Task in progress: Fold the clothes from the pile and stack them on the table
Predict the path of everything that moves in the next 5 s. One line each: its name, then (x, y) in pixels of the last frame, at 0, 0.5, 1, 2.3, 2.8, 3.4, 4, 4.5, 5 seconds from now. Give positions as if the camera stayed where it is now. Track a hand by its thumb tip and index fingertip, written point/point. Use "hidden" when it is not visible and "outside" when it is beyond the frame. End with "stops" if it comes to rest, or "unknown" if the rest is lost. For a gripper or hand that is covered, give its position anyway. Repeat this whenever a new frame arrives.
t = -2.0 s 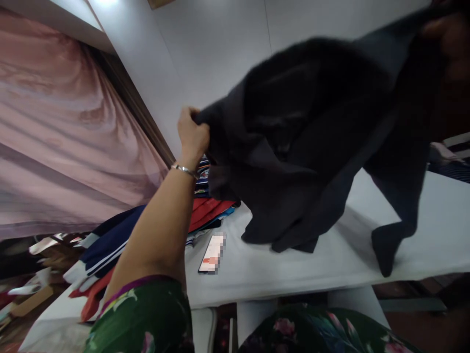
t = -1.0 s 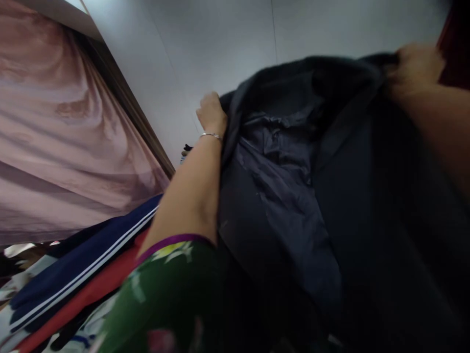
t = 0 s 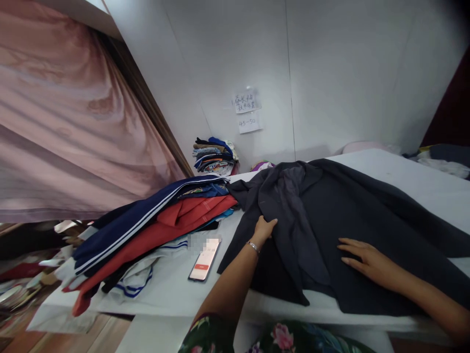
dark gray blazer: (322, 226) (331, 225) (324, 227) (312, 224) (312, 216) (318, 219) (319, 218) (302, 218) (303, 221)
left hand: (276, 221)/(268, 217) (330, 216)/(320, 213) (253, 214)/(249, 217) (316, 240)/(312, 233) (325, 248)/(322, 244) (336, 219)/(320, 206) unknown
right hand: (341, 260)/(335, 248) (340, 266)/(331, 251) (341, 263)/(329, 249) (314, 193)/(315, 191) (306, 171)/(305, 173) (325, 148)/(326, 145) (323, 144)/(325, 142) (284, 182)/(283, 176) (291, 203)/(288, 198)

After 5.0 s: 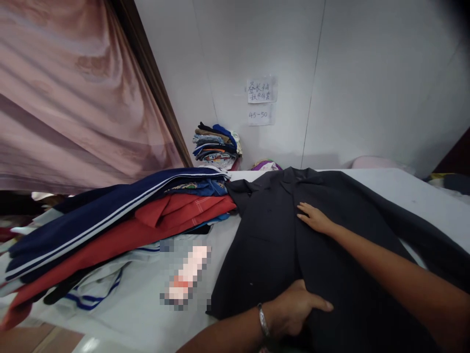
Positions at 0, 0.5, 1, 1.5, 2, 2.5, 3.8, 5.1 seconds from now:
dark gray blazer: (312, 245) (322, 254) (328, 253) (330, 257) (338, 265) (331, 254) (320, 261) (311, 247)
left hand: (329, 308)/(331, 290) (317, 307)/(309, 288) (309, 287)/(296, 262) (337, 343)/(320, 295) (333, 347)/(335, 344) outside/(333, 342) (286, 334)/(293, 330) (267, 313)/(280, 317)
right hand: (298, 218)/(294, 210) (381, 277)/(371, 260) (430, 338)/(415, 301) (374, 299)/(360, 280) (387, 316)/(359, 280) (349, 340)/(330, 316) (345, 272)/(341, 262) outside/(294, 320)

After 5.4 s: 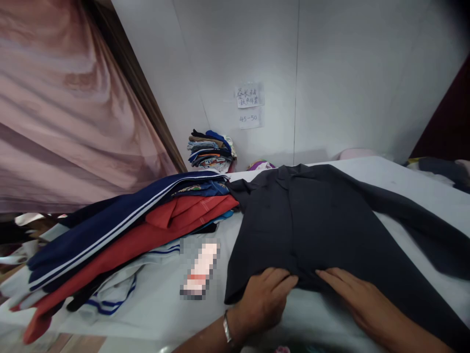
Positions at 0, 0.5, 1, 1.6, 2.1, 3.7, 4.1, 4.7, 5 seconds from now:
dark gray blazer: (308, 221) (308, 204) (319, 223) (321, 236) (315, 240) (304, 215) stops
left hand: (280, 292)/(295, 283) (243, 230)/(250, 223) (243, 283)/(246, 293) (269, 304)/(275, 283) (312, 305)/(319, 281) (300, 198)/(298, 197) (298, 197)/(298, 199) (305, 189)/(303, 182) (301, 191)/(300, 187)
right hand: (349, 296)/(313, 274) (336, 216)/(311, 218) (364, 289)/(329, 287) (347, 313)/(316, 299) (406, 262)/(404, 249) unknown

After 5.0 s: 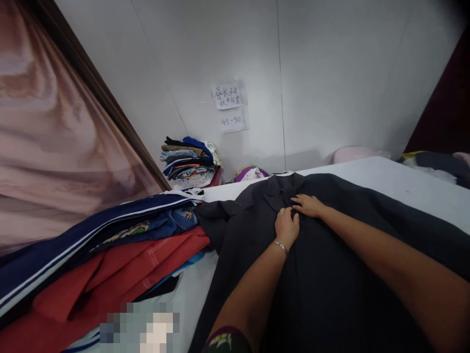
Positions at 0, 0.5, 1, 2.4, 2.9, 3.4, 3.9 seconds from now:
left hand: (297, 214)/(295, 208) (306, 227)/(299, 217) (307, 227)/(304, 216) (304, 231)/(312, 225) (308, 225)/(309, 229) (310, 227)/(305, 216) (308, 227)/(301, 219)
right hand: (294, 206)/(291, 199) (338, 187)/(347, 182) (343, 187)/(350, 184) (315, 182)/(319, 175) (307, 179)/(308, 175) (302, 176)/(303, 174) (303, 195)/(303, 188)

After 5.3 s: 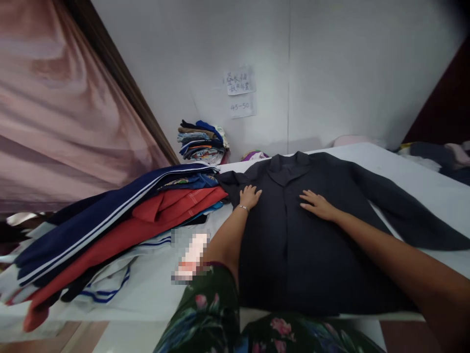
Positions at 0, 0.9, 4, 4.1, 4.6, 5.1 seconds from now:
left hand: (261, 192)/(257, 189) (301, 271)/(300, 256) (285, 173)/(285, 167) (281, 176)/(281, 171) (255, 250)/(257, 241) (232, 243)/(227, 233)
right hand: (303, 206)/(300, 198) (439, 286)/(432, 270) (308, 300)/(302, 294) (311, 300)/(300, 290) (319, 290)/(315, 295) (332, 289)/(320, 271)

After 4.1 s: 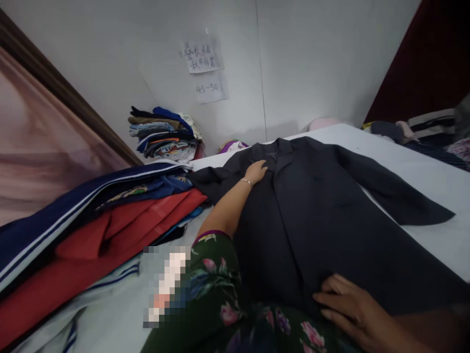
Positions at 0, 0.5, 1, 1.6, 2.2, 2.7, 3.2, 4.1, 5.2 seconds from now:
dark gray blazer: (297, 211) (304, 222) (302, 225) (293, 227) (287, 206) (286, 208) (286, 208) (280, 215) (281, 217)
left hand: (266, 168)/(265, 162) (251, 265)/(251, 252) (220, 259)/(212, 248) (220, 218)/(218, 215) (229, 171)/(227, 170) (259, 176)/(257, 168) (282, 189)/(279, 177) (298, 230)/(294, 212) unknown
right hand: (325, 314)/(310, 304) (333, 301)/(327, 305) (345, 295)/(327, 274) (316, 291)/(298, 260) (290, 289)/(273, 260) (288, 285)/(272, 259) (288, 291)/(273, 257) (410, 204)/(410, 208) outside

